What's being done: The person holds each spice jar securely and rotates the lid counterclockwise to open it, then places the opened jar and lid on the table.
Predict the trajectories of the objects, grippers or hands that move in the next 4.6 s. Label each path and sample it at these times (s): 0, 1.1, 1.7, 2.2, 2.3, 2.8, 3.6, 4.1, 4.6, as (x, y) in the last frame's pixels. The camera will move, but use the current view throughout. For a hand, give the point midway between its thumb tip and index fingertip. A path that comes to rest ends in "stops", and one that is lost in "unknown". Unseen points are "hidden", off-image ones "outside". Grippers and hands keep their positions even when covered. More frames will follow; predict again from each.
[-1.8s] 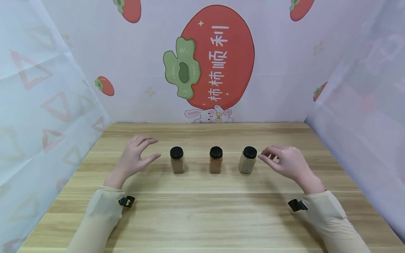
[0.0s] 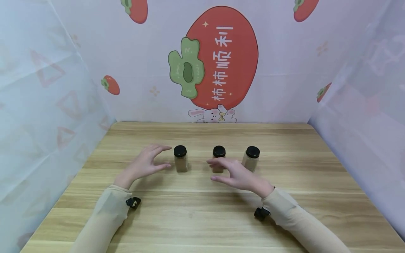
left hand: (170, 158) (174, 158) (176, 159) (177, 159) stops
right hand: (209, 171) (188, 154) (181, 150) stops

